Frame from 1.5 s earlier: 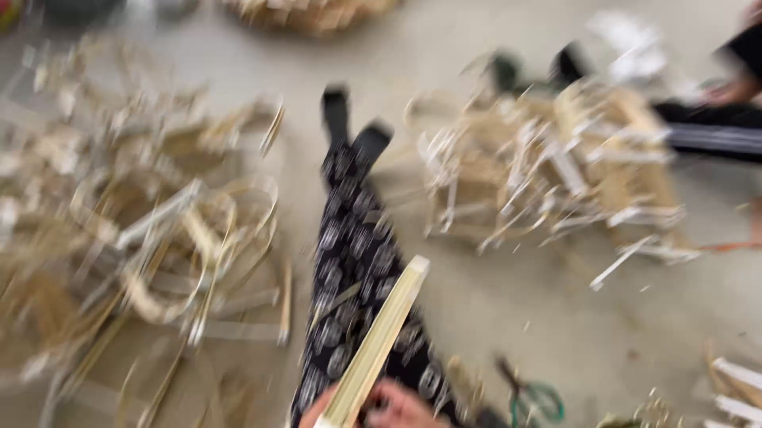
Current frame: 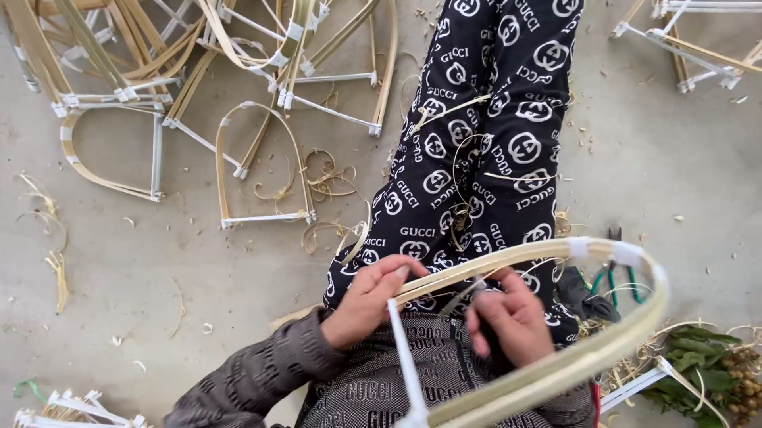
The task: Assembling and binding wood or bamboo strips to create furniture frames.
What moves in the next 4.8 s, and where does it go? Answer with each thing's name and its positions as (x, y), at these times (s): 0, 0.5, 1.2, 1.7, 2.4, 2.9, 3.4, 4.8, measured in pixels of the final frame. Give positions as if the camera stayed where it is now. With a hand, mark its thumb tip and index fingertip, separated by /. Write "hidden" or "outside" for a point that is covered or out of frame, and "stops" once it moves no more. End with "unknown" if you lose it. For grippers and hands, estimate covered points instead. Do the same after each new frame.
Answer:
arched bamboo frame with white crossbars: (524, 253) (567, 265) (567, 263) (533, 250) (502, 275) (505, 268) (498, 279) (481, 292)
dark knife with wooden handle: (462, 297) (445, 314) (443, 317) (471, 332) (481, 335) (489, 337) (460, 330) (449, 343)
left hand: (407, 273)/(428, 276) (444, 267)/(463, 271) (443, 273)/(462, 282) (406, 285)/(424, 292) (380, 311)/(400, 318) (414, 300)/(432, 310) (399, 316)/(417, 326) (407, 316)/(419, 318)
right hand: (483, 296)/(478, 271) (451, 316)/(453, 277) (450, 323)/(454, 271) (475, 303)/(472, 279) (479, 309)/(472, 297) (489, 298)/(485, 278) (456, 316)/(447, 299) (446, 324)/(441, 334)

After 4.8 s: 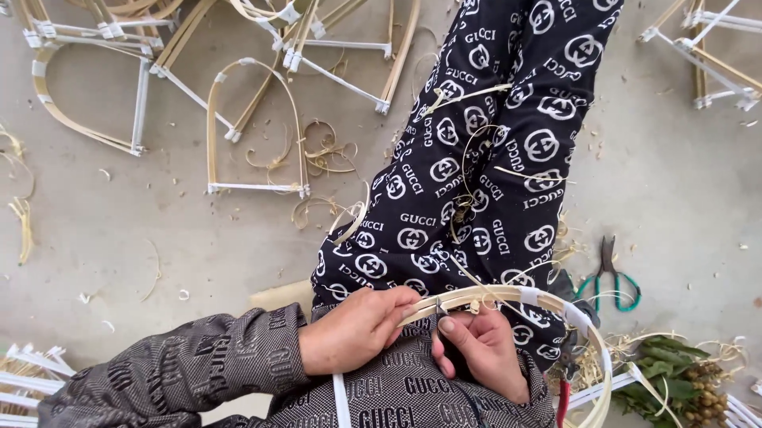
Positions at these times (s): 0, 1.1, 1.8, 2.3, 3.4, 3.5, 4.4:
arched bamboo frame with white crossbars: (488, 294) (463, 274) (455, 292) (426, 305) (444, 237) (416, 225) (445, 182)
dark knife with wooden handle: (445, 339) (470, 330) (435, 339) (444, 351) hidden hidden (515, 262)
left hand: (409, 310)/(420, 313) (409, 305)/(435, 290) (399, 321)/(427, 299) (378, 335)/(409, 305) (415, 267)/(427, 261) (409, 257)/(418, 255) (395, 244)/(415, 237)
right hand: (444, 320)/(437, 329) (466, 289)/(455, 274) (432, 319)/(423, 308) (441, 326)/(431, 319) (434, 297)/(433, 268) (433, 282)/(432, 253) (493, 200)/(466, 173)

